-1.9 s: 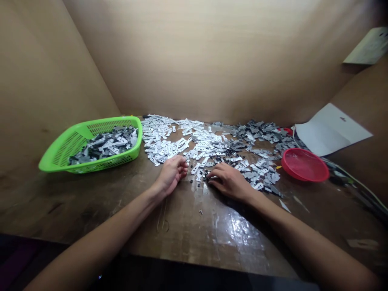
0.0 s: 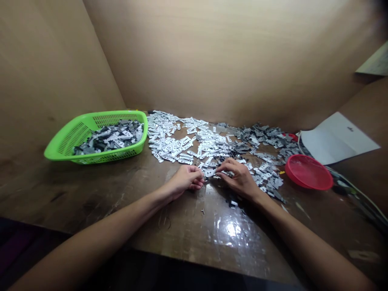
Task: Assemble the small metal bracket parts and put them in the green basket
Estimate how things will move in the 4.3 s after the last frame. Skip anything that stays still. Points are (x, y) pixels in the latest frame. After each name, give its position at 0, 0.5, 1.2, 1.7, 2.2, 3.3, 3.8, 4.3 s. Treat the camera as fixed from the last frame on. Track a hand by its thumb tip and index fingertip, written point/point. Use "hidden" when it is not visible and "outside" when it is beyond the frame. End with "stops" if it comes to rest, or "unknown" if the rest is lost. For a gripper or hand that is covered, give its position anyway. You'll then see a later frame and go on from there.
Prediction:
left hand: (206, 175)/(203, 178) (206, 174)/(203, 177) (206, 173)/(203, 174) (207, 178)/(204, 179) (209, 180)/(206, 181) (203, 172)/(201, 175) (202, 168)/(198, 171) (208, 180)/(206, 185)
right hand: (220, 174)/(217, 173) (220, 174)/(217, 174) (220, 171)/(219, 170) (222, 169)/(217, 166) (221, 173)/(217, 169) (232, 188)/(231, 188) (219, 184)/(215, 183) (215, 180)/(212, 179)

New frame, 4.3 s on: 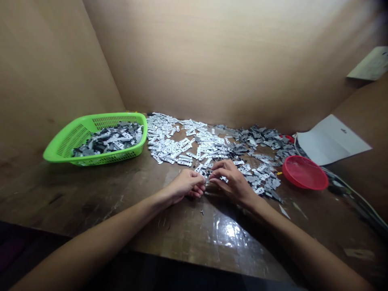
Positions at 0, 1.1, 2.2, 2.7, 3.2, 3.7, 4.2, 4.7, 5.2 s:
silver slotted metal plate: hidden hidden hidden (224, 168) (213, 180) (212, 176) (212, 177) (210, 176) hidden
left hand: (208, 181)/(206, 186) (203, 174)/(201, 177) (207, 178)/(204, 182) (208, 182)/(205, 185) (209, 183)/(206, 187) (207, 179)/(204, 183) (208, 178)/(205, 182) (208, 178)/(204, 182) (151, 133)/(153, 129)
right hand: (214, 180)/(212, 180) (223, 177)/(221, 174) (248, 151)/(244, 148) (233, 168)/(229, 166) (221, 178)/(221, 179) (221, 173)/(221, 174) (221, 174)/(218, 180) (219, 172)/(221, 179) (243, 154)/(240, 150)

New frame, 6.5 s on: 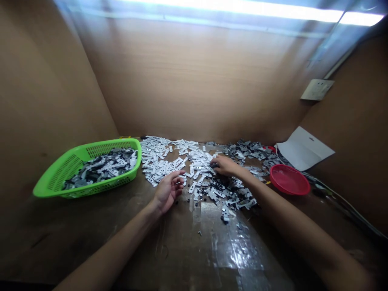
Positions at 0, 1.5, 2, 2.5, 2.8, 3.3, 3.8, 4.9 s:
dark grey metal bracket: (215, 165) (204, 184) (205, 192) (204, 193) (204, 191) (204, 191) (207, 196) hidden
left hand: (180, 174)/(184, 172) (197, 187)/(195, 192) (202, 197)/(199, 201) (201, 196)/(198, 200) (201, 193)/(198, 198) (201, 195)/(198, 199) (203, 199)/(199, 203) (202, 196)/(198, 203)
right hand: (215, 170)/(210, 165) (210, 190)/(209, 189) (215, 189)/(212, 188) (214, 191)/(211, 191) (214, 191)/(211, 190) (213, 192)/(211, 189) (213, 188)/(212, 193) (231, 170)/(230, 170)

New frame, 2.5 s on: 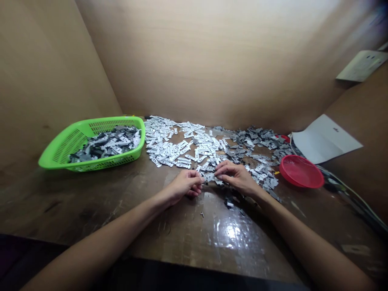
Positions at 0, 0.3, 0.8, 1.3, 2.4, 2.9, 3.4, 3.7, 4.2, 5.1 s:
right hand: (220, 177)/(216, 176) (220, 176)/(216, 176) (219, 177)/(217, 175) (220, 174)/(217, 178) (240, 157)/(238, 157) (230, 172)/(225, 169) (232, 168)/(229, 168) (233, 164)/(229, 163) (233, 166)/(229, 163) (210, 187)/(207, 185)

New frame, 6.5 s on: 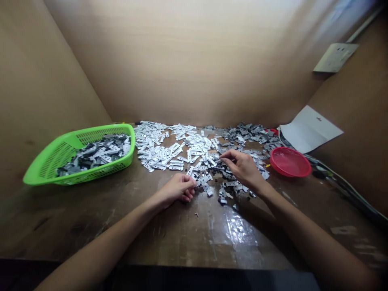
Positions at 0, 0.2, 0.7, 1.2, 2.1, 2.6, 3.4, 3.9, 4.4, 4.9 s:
silver slotted metal plate: (218, 160) (212, 168) (203, 179) (202, 180) (202, 180) (200, 178) (199, 179) (200, 179) (200, 180) (196, 182)
left hand: (199, 184)/(196, 188) (199, 184)/(196, 189) (199, 184)/(195, 189) (199, 184)/(194, 189) (199, 182)/(195, 188) (200, 179)/(198, 178) (200, 180)/(196, 177) (201, 182)/(200, 177) (201, 183)/(201, 185) (200, 185)/(200, 186)
right hand: (224, 160)/(222, 160) (219, 163)/(218, 164) (210, 170)/(210, 172) (209, 173)/(210, 174) (209, 174)/(210, 168) (204, 176)/(203, 171) (204, 176)/(203, 181) (204, 177)/(206, 183) (204, 178)/(203, 181) (201, 179)/(201, 183)

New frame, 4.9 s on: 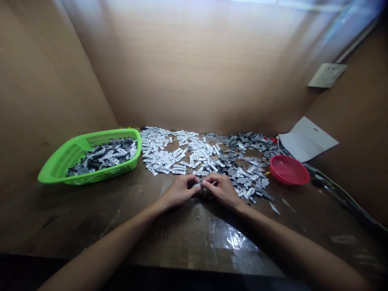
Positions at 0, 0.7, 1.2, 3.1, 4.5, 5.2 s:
left hand: (203, 189)/(203, 189) (176, 156)/(182, 156) (193, 172)/(194, 170) unknown
right hand: (204, 183)/(204, 187) (215, 173)/(211, 170) (225, 166)/(222, 163) (218, 173)/(215, 172) (214, 172)/(212, 172) (212, 176)/(207, 173)

